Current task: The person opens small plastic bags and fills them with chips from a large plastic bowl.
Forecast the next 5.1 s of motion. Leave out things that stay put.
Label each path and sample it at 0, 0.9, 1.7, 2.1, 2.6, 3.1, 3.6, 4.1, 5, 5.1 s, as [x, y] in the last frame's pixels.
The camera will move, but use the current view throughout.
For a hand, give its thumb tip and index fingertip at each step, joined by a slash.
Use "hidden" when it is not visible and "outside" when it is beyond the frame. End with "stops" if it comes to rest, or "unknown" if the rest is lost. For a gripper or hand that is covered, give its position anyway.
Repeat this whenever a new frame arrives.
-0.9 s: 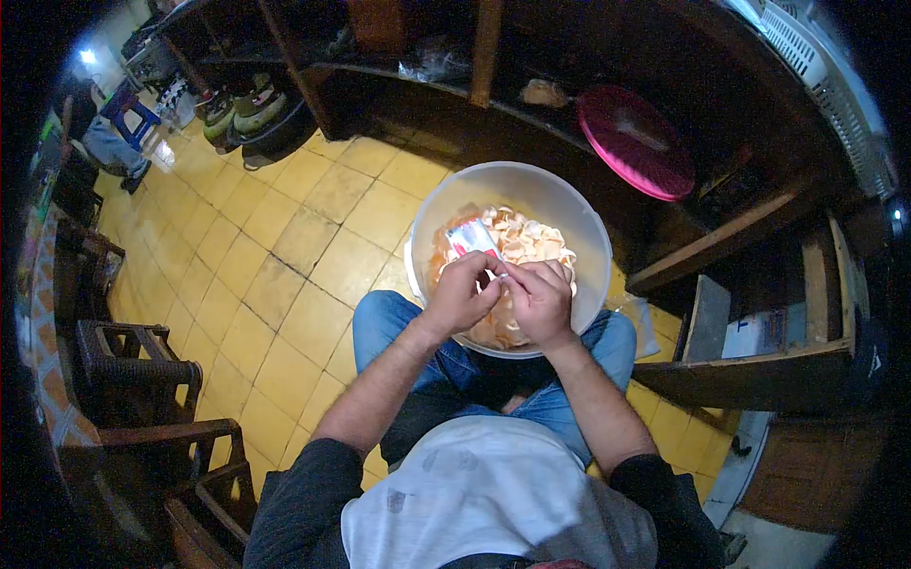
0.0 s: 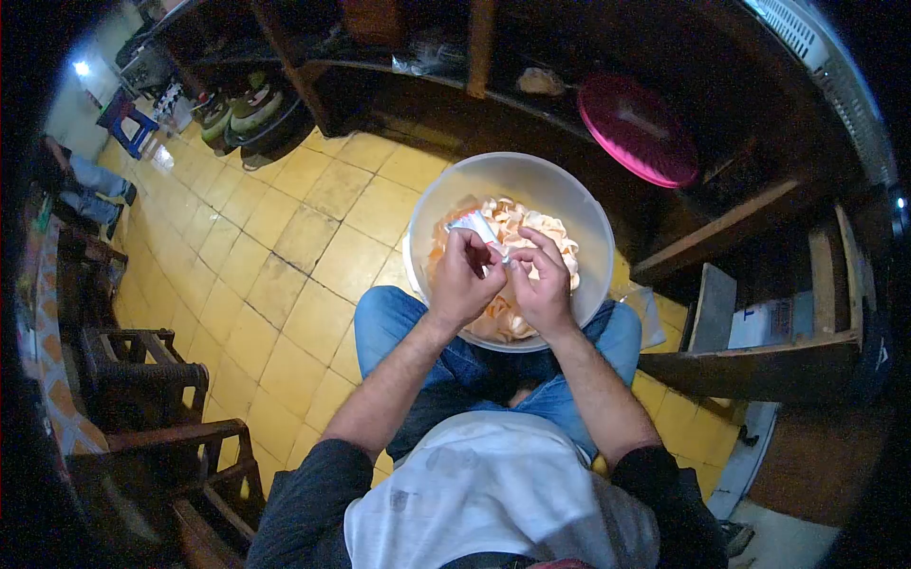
small plastic bag filled with chips: [503, 296] [511, 293] [514, 297] [519, 302] [549, 248] [593, 77] stops
empty clear plastic bag: hidden hidden hidden hidden hidden hidden [499, 251] [553, 274] [508, 227] [516, 237]
left hand: [503, 264]/[481, 249] [506, 267]/[503, 262] [496, 260]/[492, 262] [503, 270]/[497, 266] [464, 262]/[461, 249] [489, 479]/[540, 376] [494, 258]/[491, 240] [501, 200]/[513, 198] [455, 192]/[437, 180] [473, 200]/[447, 167]
right hand: [514, 264]/[514, 256] [518, 262]/[513, 260] [504, 274]/[505, 269] [507, 280]/[501, 276] [549, 208]/[540, 211] [505, 261]/[500, 246] [507, 247]/[508, 247] [583, 234]/[571, 234] [561, 239]/[558, 247] [556, 244]/[557, 253]

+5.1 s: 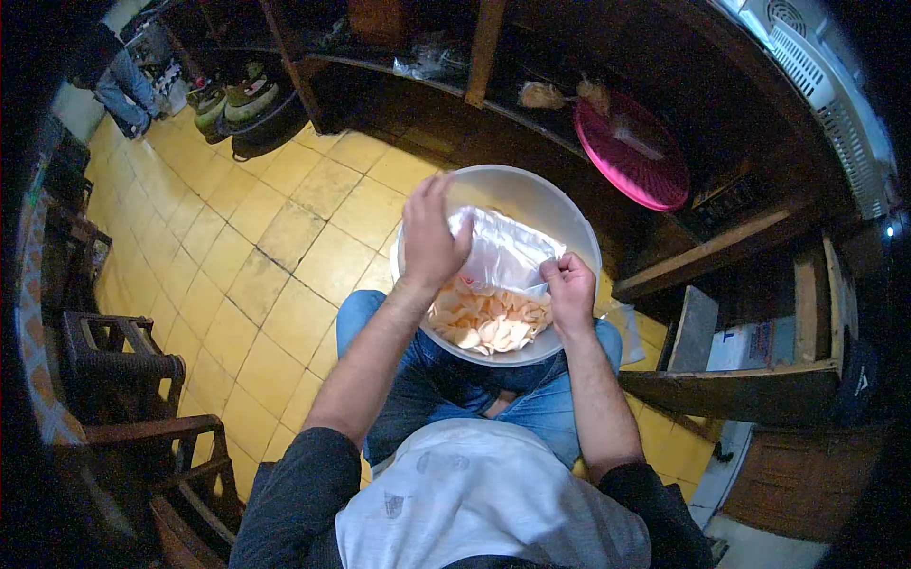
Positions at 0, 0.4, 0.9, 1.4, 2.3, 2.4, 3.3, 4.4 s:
empty clear plastic bag: [505, 252] [505, 253] [518, 270] [523, 276] [519, 280] [520, 271] [480, 258] [506, 279]
left hand: [466, 213]/[442, 178] [470, 220]/[482, 212] [530, 283]/[522, 278] [512, 268]/[515, 257] [505, 272]/[503, 263] [519, 279]/[511, 272] [470, 230]/[482, 233] [504, 259]/[512, 259]
right hand: [545, 261]/[545, 270] [547, 260]/[550, 266] [526, 279]/[549, 290] [549, 261]/[536, 260] [536, 281]/[519, 278] [527, 287]/[525, 277] [524, 265]/[511, 252] [512, 287]/[512, 260]

